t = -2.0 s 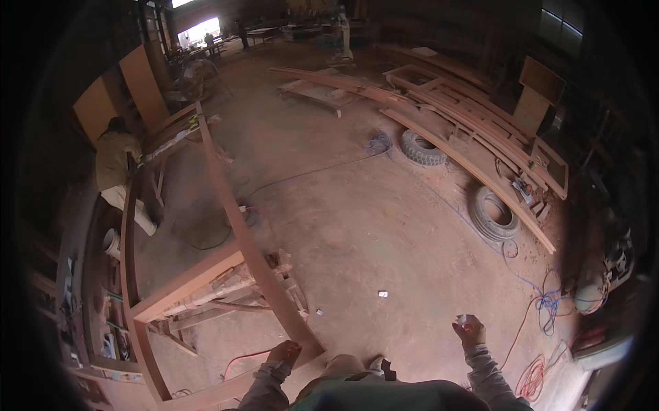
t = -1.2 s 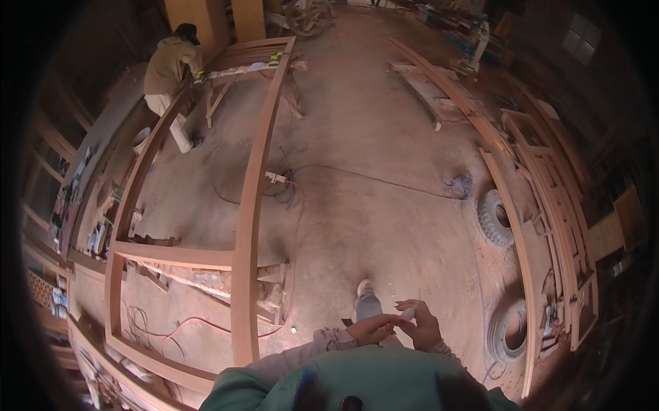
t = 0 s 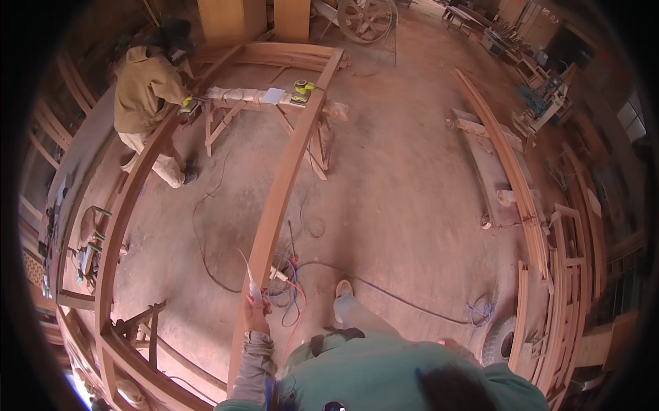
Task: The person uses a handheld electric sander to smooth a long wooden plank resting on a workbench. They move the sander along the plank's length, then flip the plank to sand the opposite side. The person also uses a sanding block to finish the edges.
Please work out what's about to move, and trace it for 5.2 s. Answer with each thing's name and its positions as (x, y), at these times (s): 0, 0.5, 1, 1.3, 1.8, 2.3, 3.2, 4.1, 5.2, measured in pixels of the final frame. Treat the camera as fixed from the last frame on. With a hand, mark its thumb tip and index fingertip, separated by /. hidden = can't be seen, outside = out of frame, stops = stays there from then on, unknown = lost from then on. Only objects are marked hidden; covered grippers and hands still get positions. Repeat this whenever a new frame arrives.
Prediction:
small white glue bottle with long nozzle: (254, 291) (236, 214) (260, 178) (267, 170) (280, 156) (281, 154) (282, 157) (283, 155) (254, 201)
lime green and gray electric palm sander: (302, 92) (302, 92) (302, 92) (302, 92) (289, 98) stops
left hand: (253, 293)/(260, 288) (235, 215)/(241, 217) (256, 176)/(263, 182) (269, 166)/(265, 173) (282, 152)/(278, 159) (284, 151)/(280, 157) (284, 156)/(280, 159) (285, 155)/(281, 157) (259, 198)/(256, 202)
right hand: (431, 331)/(435, 333) (394, 180)/(395, 175) (332, 114)/(329, 108) (300, 95)/(293, 87) (297, 100)/(292, 87) (298, 102)/(294, 88) (299, 101)/(295, 87) (299, 101)/(295, 87) (298, 99)/(288, 90)

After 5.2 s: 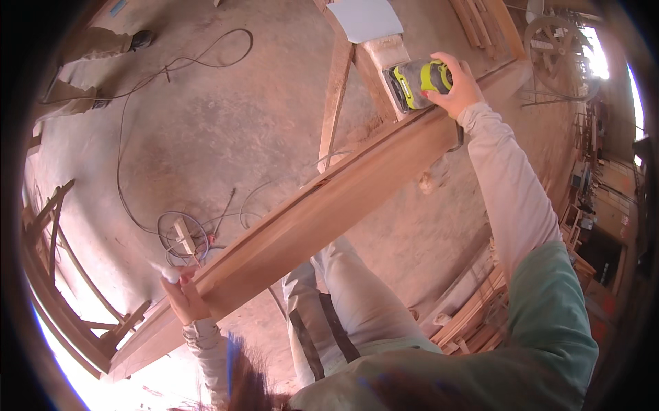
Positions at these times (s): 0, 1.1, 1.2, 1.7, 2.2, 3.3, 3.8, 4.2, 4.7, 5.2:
small white glue bottle with long nozzle: (171, 275) (171, 276) (172, 276) (171, 276) (170, 276) (160, 281) (156, 280) stops
lime green and gray electric palm sander: (420, 83) (326, 156) (338, 149) (315, 164) (318, 159) (257, 211) (263, 207) (269, 197) (285, 181) (289, 178)
left hand: (181, 277)/(177, 268) (179, 274)/(172, 275) (179, 274)/(172, 275) (179, 276)/(173, 276) (178, 275)/(173, 277) (167, 277)/(163, 279) (165, 277)/(159, 275) (163, 277)/(157, 274) (165, 279)/(160, 279) (159, 279)/(162, 277)
right hand: (429, 90)/(435, 54) (339, 180)/(342, 134) (348, 174)/(351, 128) (327, 183)/(341, 132) (326, 182)/(332, 133) (252, 247)/(234, 222) (255, 257)/(234, 241) (260, 235)/(256, 194) (277, 220)/(277, 175) (283, 218)/(283, 172)

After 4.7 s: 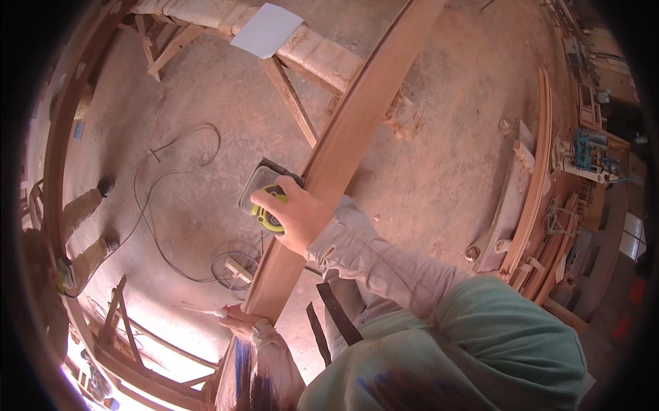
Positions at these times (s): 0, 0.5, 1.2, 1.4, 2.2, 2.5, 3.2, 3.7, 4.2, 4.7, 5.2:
lime green and gray electric palm sander: (270, 197) (272, 194) (276, 190) (273, 198) (279, 187) (280, 190) (279, 175) (277, 179) (284, 170) (289, 158) (282, 169)
right hand: (277, 229)/(255, 199) (280, 225)/(258, 196) (281, 224)/(254, 192) (283, 228)/(253, 196) (283, 219)/(259, 188) (285, 225)/(258, 192) (292, 205)/(272, 166) (289, 216)/(265, 175) (296, 203)/(273, 164) (303, 184)/(284, 147) (294, 200)/(279, 157)

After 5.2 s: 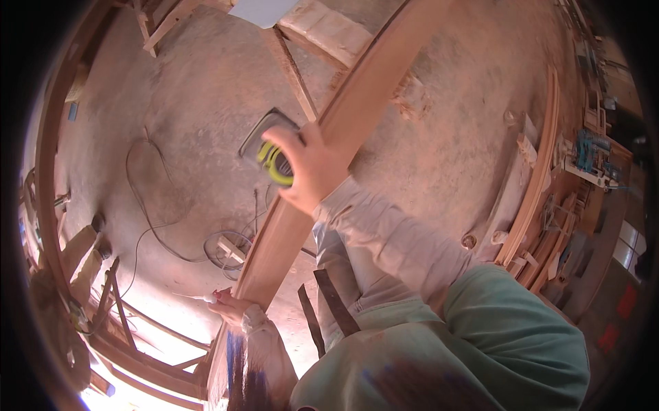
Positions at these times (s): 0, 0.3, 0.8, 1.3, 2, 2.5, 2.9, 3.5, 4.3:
small white glue bottle with long nozzle: (210, 299) (209, 299) (206, 301) (211, 296) (213, 305) (215, 307) (213, 305) (219, 272) (270, 201)
lime green and gray electric palm sander: (273, 149) (258, 193) (263, 182) (284, 142) (343, 63) (284, 137) (289, 128) (344, 58) (346, 62)
left hand: (217, 293)/(214, 294) (214, 295)/(214, 294) (210, 298)/(212, 297) (217, 289)/(218, 290) (213, 298)/(213, 297) (216, 301)/(214, 298) (218, 299)/(219, 297) (228, 270)/(219, 264) (277, 202)/(263, 201)
right hand: (285, 182)/(270, 137) (262, 229)/(239, 191) (266, 217)/(246, 180) (294, 177)/(279, 135) (358, 79)/(355, 33) (301, 162)/(277, 121) (306, 152)/(280, 111) (360, 80)/(376, 26) (361, 84)/(378, 27)

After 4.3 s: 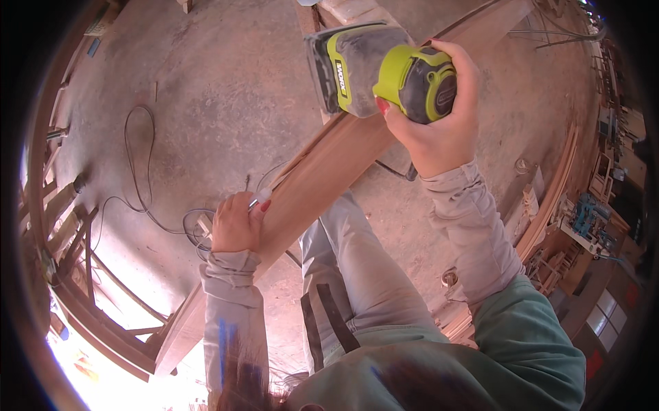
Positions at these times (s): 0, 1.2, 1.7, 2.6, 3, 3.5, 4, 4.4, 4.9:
small white glue bottle with long nozzle: (257, 200) (256, 201) (253, 205) (180, 270) (179, 268) (170, 273) stops
lime green and gray electric palm sander: (381, 74) (367, 76) (361, 81) (245, 187) (258, 165) (246, 187) (259, 167) (268, 161) (278, 153)
left hand: (265, 204)/(250, 198) (262, 203)/(249, 200) (250, 209)/(241, 200) (187, 266)/(186, 267) (185, 265)/(185, 266) (177, 269)/(179, 269) stops
right hand: (391, 105)/(431, 45) (382, 104)/(416, 43) (374, 110)/(405, 48) (258, 219)/(244, 174) (268, 201)/(257, 155) (235, 226)/(226, 193) (248, 211)/(239, 164) (258, 202)/(249, 153) (262, 196)/(254, 146)

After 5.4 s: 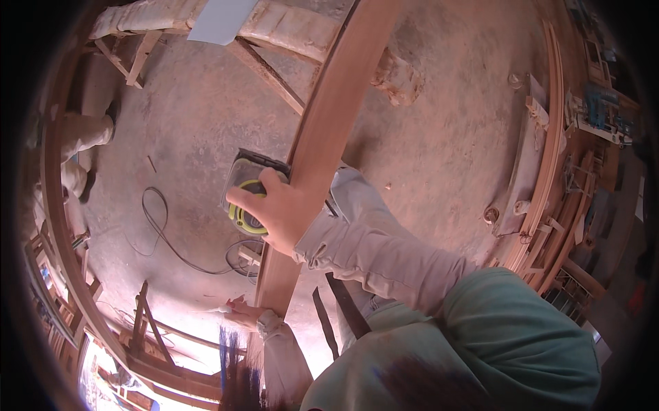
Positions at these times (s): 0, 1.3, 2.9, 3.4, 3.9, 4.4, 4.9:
lime green and gray electric palm sander: (254, 192) (257, 185) (268, 136) (256, 161) (255, 180) (253, 185) (266, 138)
right hand: (267, 225)/(231, 195) (267, 221)/(233, 188) (295, 154)/(264, 116) (282, 181)/(248, 147) (271, 220)/(241, 184) (270, 220)/(240, 181) (277, 182)/(256, 135)

